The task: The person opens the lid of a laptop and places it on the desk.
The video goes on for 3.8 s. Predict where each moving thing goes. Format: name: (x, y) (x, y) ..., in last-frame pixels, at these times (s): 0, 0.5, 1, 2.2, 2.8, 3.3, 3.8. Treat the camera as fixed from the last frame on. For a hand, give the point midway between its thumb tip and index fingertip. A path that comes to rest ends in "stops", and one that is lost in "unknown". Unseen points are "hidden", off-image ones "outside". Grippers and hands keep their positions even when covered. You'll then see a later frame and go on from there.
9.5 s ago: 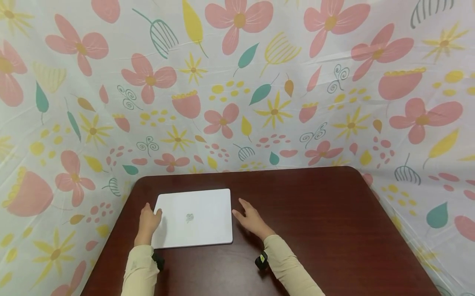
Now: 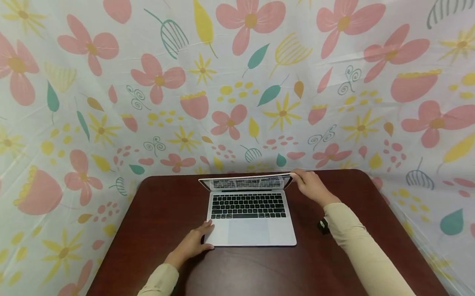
right hand: (299, 177) (297, 164) (294, 154) (292, 174) stops

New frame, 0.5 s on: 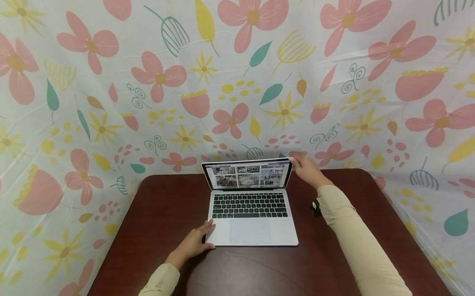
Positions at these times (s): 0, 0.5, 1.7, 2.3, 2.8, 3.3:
right hand: (299, 164) (296, 154) (293, 174) stops

